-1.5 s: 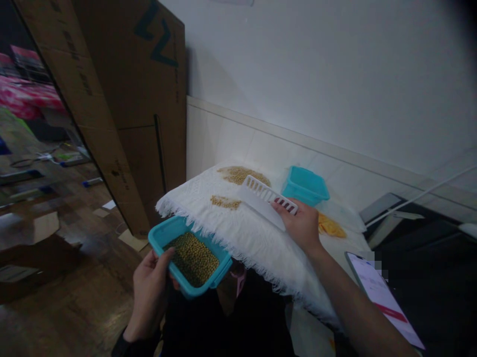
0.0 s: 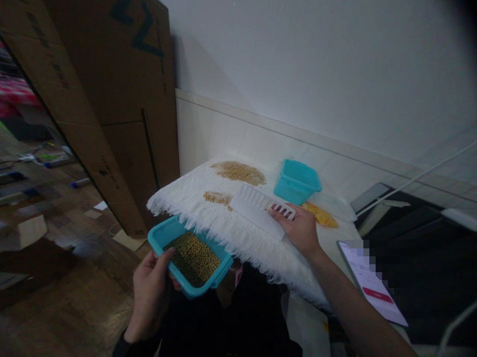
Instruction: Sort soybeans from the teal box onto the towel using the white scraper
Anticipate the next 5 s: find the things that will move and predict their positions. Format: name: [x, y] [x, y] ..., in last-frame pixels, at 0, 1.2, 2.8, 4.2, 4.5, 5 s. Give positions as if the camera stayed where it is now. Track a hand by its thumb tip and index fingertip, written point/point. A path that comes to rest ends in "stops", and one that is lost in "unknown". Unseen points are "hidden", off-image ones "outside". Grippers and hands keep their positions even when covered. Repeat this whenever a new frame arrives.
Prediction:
teal box with soybeans: [190, 257] [191, 256] [194, 258] [209, 275] [208, 267] [197, 263]
white slotted scraper: [261, 210] [247, 212] [259, 209] [264, 205] [265, 207] [261, 210]
left hand: [177, 247]/[168, 263] [178, 248]/[170, 262] [180, 246]/[172, 258] [189, 262]/[187, 270] [192, 258]/[189, 266] [182, 255]/[179, 264]
right hand: [269, 209]/[271, 213] [255, 214]/[257, 217] [268, 207]/[270, 213] [276, 201]/[277, 211] [274, 201]/[278, 213] [269, 204]/[275, 216]

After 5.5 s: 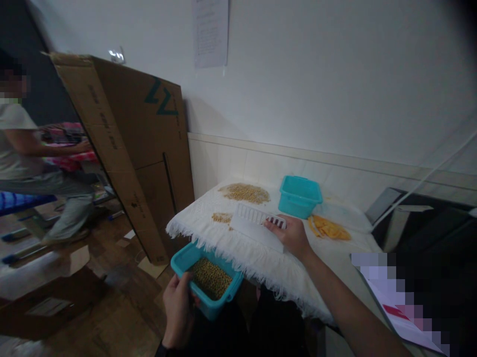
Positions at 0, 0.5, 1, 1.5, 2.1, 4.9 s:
white slotted scraper: [258, 226] [258, 228] [254, 229] [239, 240] [248, 235] [249, 229]
right hand: [264, 221]/[272, 232] [264, 222]/[272, 233] [261, 224]/[267, 234] [248, 245]/[242, 245] [255, 228]/[259, 238] [255, 226]/[258, 233]

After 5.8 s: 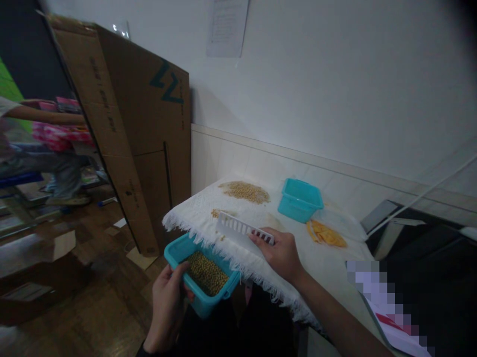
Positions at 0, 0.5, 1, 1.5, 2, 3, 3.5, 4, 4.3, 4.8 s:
white slotted scraper: [242, 231] [251, 221] [248, 222] [248, 225] [246, 225] [241, 225] [241, 226] [234, 225] [227, 234] [241, 217]
right hand: [252, 236]/[251, 241] [257, 221]/[259, 228] [255, 222]/[257, 230] [256, 224]/[259, 233] [253, 223]/[258, 235] [248, 222]/[250, 232] [248, 226]/[249, 233] [242, 225]/[241, 231] [236, 232]/[235, 233] [247, 216]/[249, 222]

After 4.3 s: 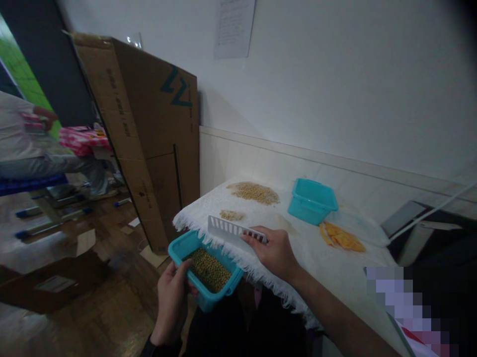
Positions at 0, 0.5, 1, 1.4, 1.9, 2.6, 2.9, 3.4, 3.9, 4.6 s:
white slotted scraper: [235, 235] [249, 218] [249, 220] [248, 223] [245, 225] [235, 229] [247, 218] [241, 214] stops
small pile of soybeans: [231, 215] [224, 215] [224, 215] [222, 217] [221, 216] [221, 215] [221, 215] [219, 216] stops
right hand: [245, 233]/[243, 234] [256, 217]/[258, 223] [257, 219]/[259, 226] [254, 221]/[257, 228] [252, 222]/[254, 230] [244, 231]/[244, 234] [253, 217]/[258, 227] [248, 211]/[250, 217] stops

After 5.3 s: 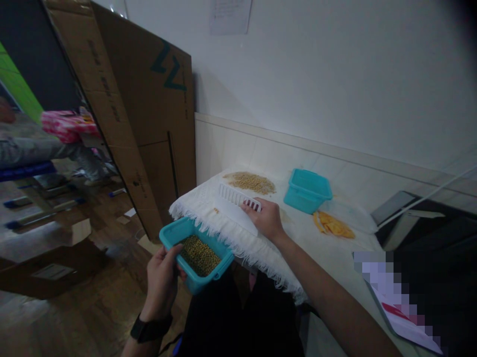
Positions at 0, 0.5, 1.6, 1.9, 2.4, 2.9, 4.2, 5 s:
white slotted scraper: [237, 207] [234, 209] [232, 210] [232, 210] [238, 205] [257, 199] [241, 204] [238, 206]
small pile of soybeans: [215, 210] [213, 211] [211, 214] [210, 214] [219, 209] [228, 204] [222, 207] [220, 210]
right hand: [243, 204]/[246, 211] [240, 206]/[245, 214] [237, 210]/[235, 213] [237, 210]/[235, 212] [244, 203]/[245, 207] [263, 193]/[264, 199] [247, 201]/[246, 202] [245, 203]/[245, 206]

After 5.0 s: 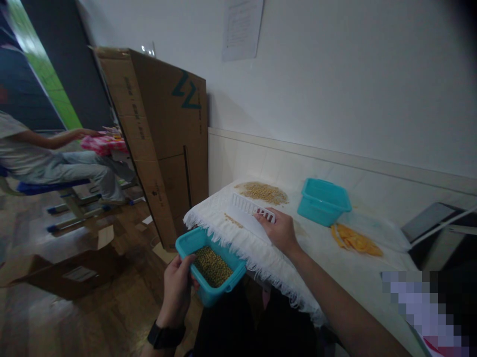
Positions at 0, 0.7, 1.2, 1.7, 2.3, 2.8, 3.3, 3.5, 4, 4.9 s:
white slotted scraper: [250, 216] [251, 219] [251, 217] [264, 216] [261, 217] [257, 219] [254, 219] stops
right hand: [257, 213]/[257, 217] [257, 215]/[258, 222] [259, 214]/[260, 219] [270, 207]/[280, 214] [267, 211]/[274, 217] [261, 212]/[270, 219] [260, 214]/[267, 220] stops

